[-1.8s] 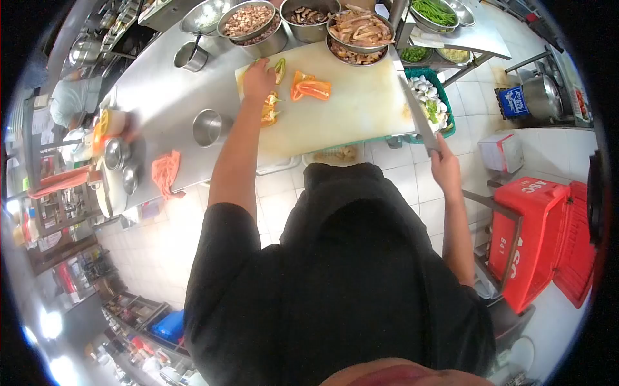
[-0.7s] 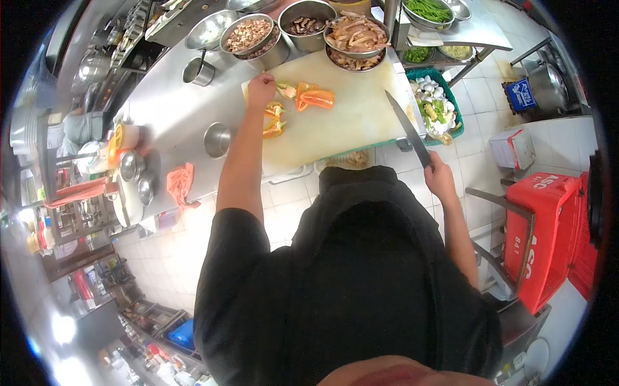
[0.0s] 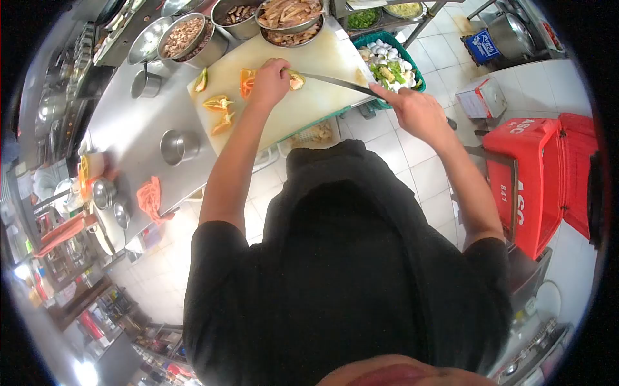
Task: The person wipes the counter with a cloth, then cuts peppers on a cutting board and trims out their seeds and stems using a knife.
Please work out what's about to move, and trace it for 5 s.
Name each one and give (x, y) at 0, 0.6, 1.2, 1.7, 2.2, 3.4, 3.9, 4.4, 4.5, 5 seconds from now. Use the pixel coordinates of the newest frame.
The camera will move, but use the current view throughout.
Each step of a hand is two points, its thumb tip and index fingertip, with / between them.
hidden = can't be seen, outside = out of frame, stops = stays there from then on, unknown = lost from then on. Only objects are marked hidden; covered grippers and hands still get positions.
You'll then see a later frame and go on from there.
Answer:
long kitchen knife: (356, 87) (351, 76) (364, 80) (358, 89) (347, 94) (347, 119) (355, 99) (355, 91) (354, 92) (349, 105)
green-orange pepper piece: (293, 80) (296, 80) (296, 80) (292, 82) (288, 87) (297, 95) (293, 90) (291, 92) (290, 91) (276, 97)
pale pepper seed core: hidden hidden hidden hidden hidden hidden hidden (300, 88) (298, 87) (310, 69)
left hand: (284, 71)/(287, 66) (287, 71)/(291, 65) (289, 73)/(291, 69) (283, 76)/(285, 71) (274, 83)/(278, 78) (285, 105)/(283, 102) (280, 98)/(280, 93) (276, 99)/(277, 96) (275, 100)/(277, 97) (261, 104)/(260, 99)
right hand: (402, 106)/(374, 87) (400, 86)/(361, 71) (400, 86)/(371, 74) (386, 93)/(363, 82) (381, 100)/(361, 87) (380, 137)/(365, 125) (388, 112)/(372, 102) (381, 102)/(371, 95) (382, 105)/(373, 97) (381, 129)/(377, 120)

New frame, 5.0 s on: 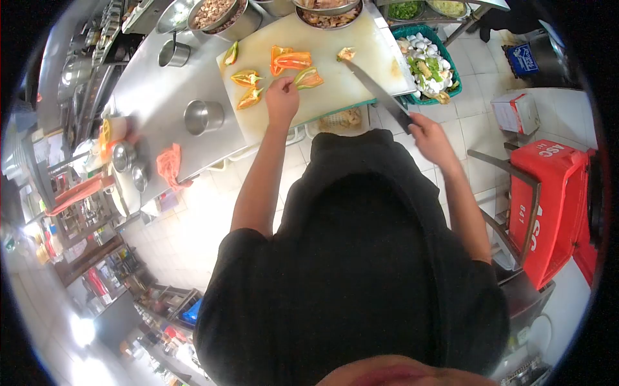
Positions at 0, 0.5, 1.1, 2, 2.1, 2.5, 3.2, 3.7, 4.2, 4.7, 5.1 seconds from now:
long kitchen knife: (382, 96) (413, 68) (418, 88) (350, 90) (345, 91) (301, 91) (295, 94) (334, 101) (354, 106) (356, 94) (353, 102)
green-orange pepper piece: (308, 78) (290, 64) (288, 44) stops
yellow-orange pepper half: (250, 97) (250, 97) (250, 97) (259, 98) (262, 96) (267, 96) (265, 110) (294, 99) (307, 92) (301, 83) (299, 83)
left hand: (290, 83)/(290, 78) (276, 76)/(277, 71) (273, 55)/(268, 47) (257, 109)/(251, 101) (259, 109)/(255, 101) (262, 107)/(257, 102) (252, 115)/(254, 108) (281, 101)/(279, 93) (292, 88)/(290, 81) (288, 75)/(287, 69) (285, 76)/(284, 71)
right hand: (412, 126)/(408, 116) (429, 94)/(425, 84) (426, 121)/(426, 112) (380, 122)/(374, 105) (377, 120)/(370, 103) (332, 97)/(319, 87) (327, 95)/(321, 88) (368, 125)/(359, 107) (386, 132)/(383, 120) (398, 110)/(379, 91) (391, 119)/(375, 102)

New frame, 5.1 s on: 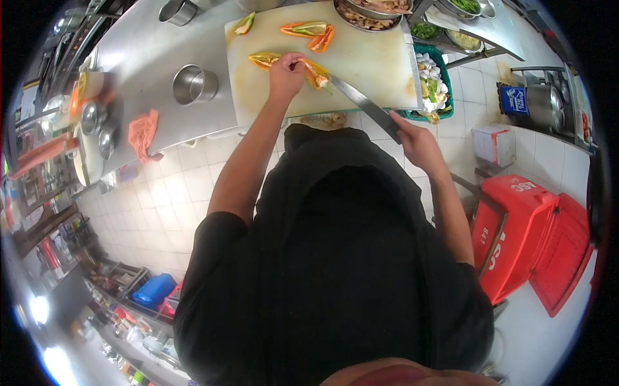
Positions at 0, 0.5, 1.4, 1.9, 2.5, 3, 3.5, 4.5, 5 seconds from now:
long kitchen knife: (369, 108) (361, 115) (365, 116) (364, 109) (368, 96) (366, 89) (368, 109) (374, 121) (367, 122)
yellow-orange pepper half: (315, 73) (305, 78) (303, 83) (302, 81) (303, 79) (302, 77) (308, 81) (323, 83) (317, 85)
pepper core with green stem: hidden hidden hidden hidden hidden hidden hidden (330, 81) (353, 60)
left hand: (302, 62)/(303, 57) (292, 66)/(293, 63) (286, 82)/(289, 78) (286, 81)/(288, 76) (285, 78)/(289, 71) (283, 76)/(288, 70) (292, 81)/(293, 74) (310, 87)/(307, 85) (308, 93)/(307, 85)
right hand: (402, 134)/(392, 114) (389, 134)/(379, 118) (399, 144)/(392, 131) (392, 132)/(384, 119) (396, 114)/(388, 105) (394, 104)/(384, 95) (396, 136)/(391, 128) (398, 148)/(393, 135) (399, 145)/(393, 134)

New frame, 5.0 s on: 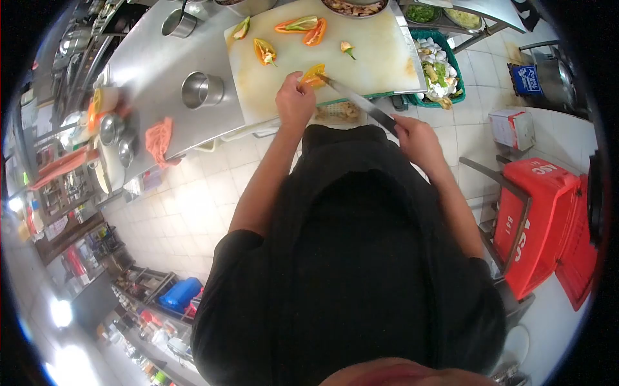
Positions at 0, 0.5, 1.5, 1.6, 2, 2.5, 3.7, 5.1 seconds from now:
long kitchen knife: (366, 106) (380, 99) (369, 86) (370, 86) (369, 88) (359, 93) (362, 89) (365, 93)
yellow-orange pepper half: (312, 76) (314, 78) (309, 67) (308, 58) (308, 71) (309, 73) (314, 71) (300, 75)
left hand: (304, 85)/(303, 77) (302, 84)/(302, 73) (296, 76)/(297, 73) (295, 73)/(296, 71) (291, 79)/(291, 76) (302, 81)/(293, 69) (304, 71)/(303, 70) (293, 78)/(289, 74)
right hand: (401, 126)/(395, 115) (412, 125)/(409, 124) (400, 119)/(399, 113) (399, 120)/(398, 115) (397, 120)/(396, 114) (392, 122)/(390, 115) (402, 109)/(387, 92) (396, 125)/(389, 106)

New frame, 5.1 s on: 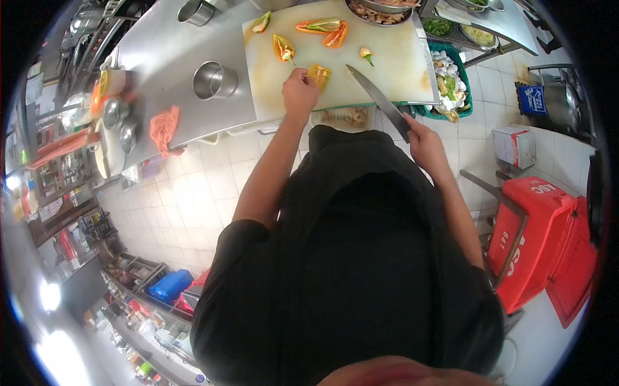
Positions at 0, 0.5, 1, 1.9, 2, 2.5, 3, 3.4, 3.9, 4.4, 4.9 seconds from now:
long kitchen knife: (382, 101) (367, 101) (371, 98) (359, 97) (352, 99) (356, 93) (350, 92) (341, 82) (341, 80) (341, 80) (429, 74)
yellow-orange pepper half: (318, 76) (314, 82) (320, 82) (323, 84) (322, 85) (329, 85) (330, 86) (329, 83) (330, 85) (333, 85) (320, 83)
left hand: (310, 78)/(307, 74) (310, 83)/(300, 73) (315, 82)/(306, 71) (317, 80)/(311, 74) (318, 81)/(312, 75) (322, 85)/(318, 80) (324, 86)/(319, 81) (322, 87)/(317, 81) (321, 86)/(317, 80) (322, 86)/(318, 80) (309, 84)/(304, 79)
right hand: (409, 135)/(404, 116) (396, 131)/(390, 113) (400, 130)/(394, 109) (386, 130)/(390, 125) (379, 129)/(382, 124) (380, 124)/(384, 119) (377, 122)/(377, 116) (366, 115)/(367, 109) (371, 110)/(371, 104) (369, 110)/(370, 105) (438, 109)/(441, 105)

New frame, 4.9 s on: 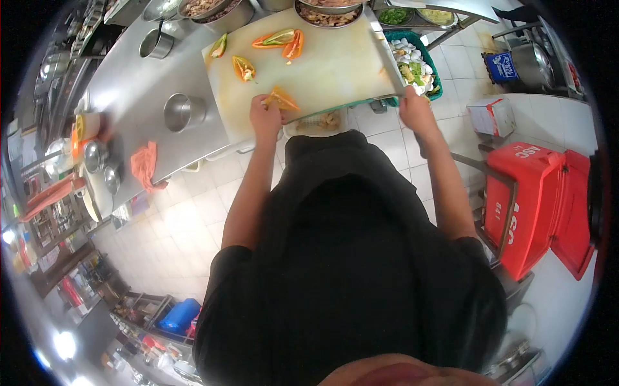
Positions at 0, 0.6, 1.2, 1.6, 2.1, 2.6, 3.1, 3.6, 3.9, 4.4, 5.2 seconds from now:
long kitchen knife: (390, 66) (316, 97) (376, 81) (325, 96) (335, 100) (334, 95) (334, 103) (326, 107) (335, 106) (339, 96) (343, 100)
yellow-orange pepper half: (282, 98) (236, 96) (228, 92) stops
yellow-orange pepper half: (243, 68) (243, 68) (243, 68) (244, 68) (270, 75) (282, 78) (281, 82) (282, 81) (283, 80) (284, 79) (288, 76)
left hand: (273, 100)/(269, 95) (230, 96)/(225, 91) (226, 77)/(222, 65) (234, 61)/(240, 52) (255, 65)/(258, 61) (269, 67)/(271, 64) (266, 74)/(268, 70) (264, 74)/(268, 70) (266, 75)/(270, 72) (266, 76)/(271, 72) (287, 82)/(283, 73)
right hand: (405, 99)/(407, 94) (346, 119)/(342, 113) (393, 116)/(395, 111) (353, 126)/(355, 121) (372, 131)/(359, 102) (374, 119)/(353, 98) (365, 118)/(345, 95) (365, 135)/(349, 114) (367, 131)/(353, 113) (363, 117)/(354, 102) (374, 124)/(362, 106)

